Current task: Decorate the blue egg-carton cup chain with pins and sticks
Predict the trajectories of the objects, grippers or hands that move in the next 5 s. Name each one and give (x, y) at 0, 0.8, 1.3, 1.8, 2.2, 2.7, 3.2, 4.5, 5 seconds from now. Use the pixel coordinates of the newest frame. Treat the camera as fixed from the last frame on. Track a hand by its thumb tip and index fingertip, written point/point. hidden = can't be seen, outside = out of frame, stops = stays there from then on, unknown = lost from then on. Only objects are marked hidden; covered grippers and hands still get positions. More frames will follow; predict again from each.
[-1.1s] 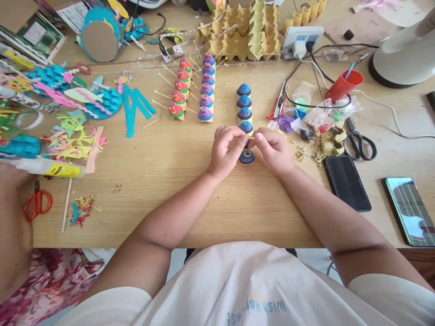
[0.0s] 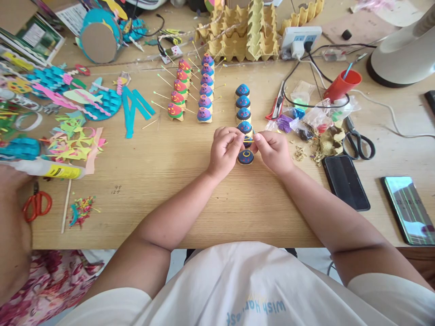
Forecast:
left hand: (243, 134)/(242, 149) (244, 135)/(242, 140) (240, 131)/(239, 132) (241, 134)/(241, 135) (245, 135)/(243, 140) (244, 135)/(244, 133) (245, 136)/(244, 137) (248, 138)/(247, 135) (245, 136)/(243, 139)
right hand: (252, 133)/(251, 151) (261, 128)/(248, 144) (261, 125)/(249, 123) (241, 145)/(240, 130) (243, 140)/(241, 138) (251, 132)/(250, 144) (265, 124)/(243, 135) (257, 128)/(250, 149) (245, 141)/(242, 135)

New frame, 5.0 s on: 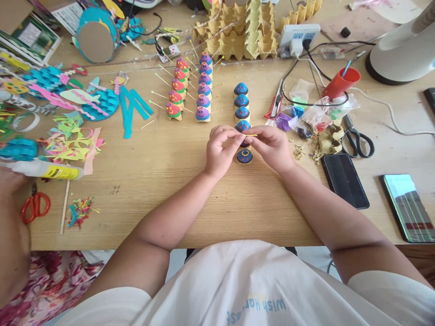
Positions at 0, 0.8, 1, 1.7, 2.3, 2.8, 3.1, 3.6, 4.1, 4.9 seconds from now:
thin yellow clay strand: (249, 136) (246, 137) (251, 135) (252, 134) (249, 134) (249, 138) (249, 136) (244, 137) (244, 136) (244, 129)
left hand: (244, 135)/(242, 138) (237, 132)/(241, 136) (250, 140)/(246, 133) (244, 135)/(242, 138) (247, 138)/(244, 140) (242, 134)/(241, 141) (238, 131)/(237, 140) (238, 131)/(240, 142) (236, 130)/(239, 142) (233, 128)/(240, 129)
right hand: (243, 140)/(241, 134) (255, 127)/(250, 146) (255, 127)/(249, 146) (246, 140)/(246, 131) (250, 132)/(251, 143) (257, 127)/(250, 150) (259, 130)/(248, 142) (246, 136)/(246, 141) (243, 143)/(242, 135) (252, 126)/(251, 132)

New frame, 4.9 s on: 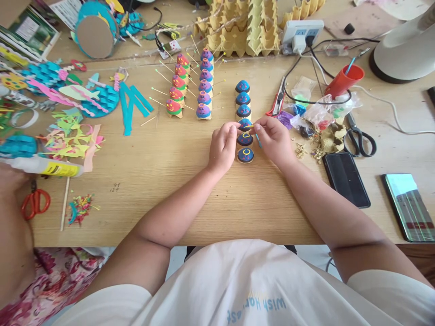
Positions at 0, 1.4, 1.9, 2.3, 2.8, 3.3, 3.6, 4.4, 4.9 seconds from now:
thin yellow clay strand: (245, 127) (244, 132) (245, 129) (247, 130) (247, 133) stops
left hand: (234, 126)/(241, 127) (240, 127)/(240, 131) (236, 123)/(236, 127) (240, 127)/(240, 130) (242, 128)/(240, 133) (242, 130)/(240, 135) stops
right hand: (254, 124)/(253, 130) (244, 132)/(245, 133) (246, 131)/(245, 125) (253, 126)/(251, 127) (251, 130)/(253, 127) (247, 132)/(252, 128) (247, 129)/(252, 127) (246, 131)/(251, 127) (242, 128)/(248, 126)

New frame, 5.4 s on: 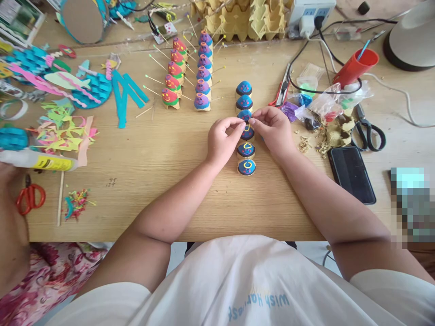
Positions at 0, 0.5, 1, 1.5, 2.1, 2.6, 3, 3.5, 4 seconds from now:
left hand: (244, 122)/(243, 124) (237, 113)/(242, 125) (238, 114)/(243, 127) (238, 114)/(243, 127) (239, 114)/(244, 123) (239, 115)/(245, 126) (240, 117)/(245, 124) (242, 117)/(246, 124) (231, 109)/(238, 116)
right hand: (244, 118)/(251, 118) (256, 110)/(260, 126) (252, 121)/(253, 129) (248, 121)/(247, 127) (246, 123)/(244, 125) (247, 122)/(244, 127) (253, 115)/(248, 123) (263, 109)/(258, 111) (273, 120)/(279, 102)

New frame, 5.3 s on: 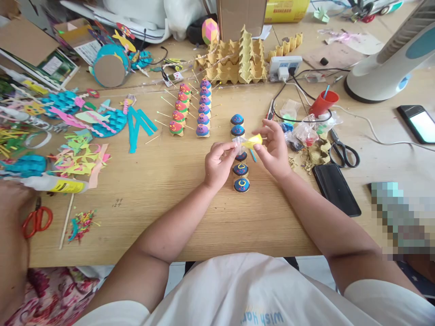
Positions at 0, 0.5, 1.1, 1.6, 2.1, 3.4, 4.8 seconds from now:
right hand: (252, 147)/(257, 122) (256, 136)/(255, 136) (251, 144)/(250, 143) (250, 147)/(249, 147) (250, 143)/(249, 145) (256, 135)/(254, 148) (246, 145)/(244, 153)

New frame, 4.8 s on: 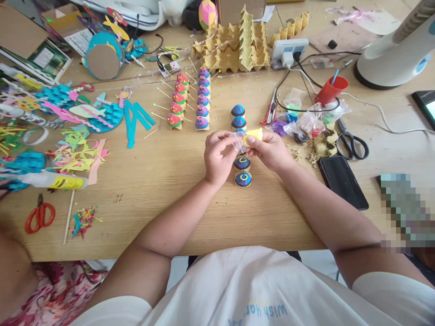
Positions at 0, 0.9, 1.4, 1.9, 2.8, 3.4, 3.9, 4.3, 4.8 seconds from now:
small plastic bag of yellow clay: (249, 137) (250, 137) (249, 137) (249, 138) (273, 121) (262, 142) (262, 142) (262, 142) hidden
small pinch of yellow clay: hidden hidden hidden hidden (226, 130) (235, 137) (244, 147) (247, 144) (251, 139)
left hand: (239, 142)/(240, 137) (241, 143)/(239, 138) (242, 142)/(239, 134) (242, 142)/(240, 136) (225, 133)/(224, 129) (231, 133)/(233, 137) (225, 135)/(243, 146) (221, 136)/(243, 145) (214, 133)/(240, 137)
right hand: (248, 136)/(246, 146) (247, 141)/(245, 144) (248, 140)/(246, 144) (247, 141)/(245, 143) (272, 114)/(274, 111) (250, 135)/(251, 122) (239, 152)/(238, 142) (243, 144)/(242, 142) (252, 130)/(249, 147)

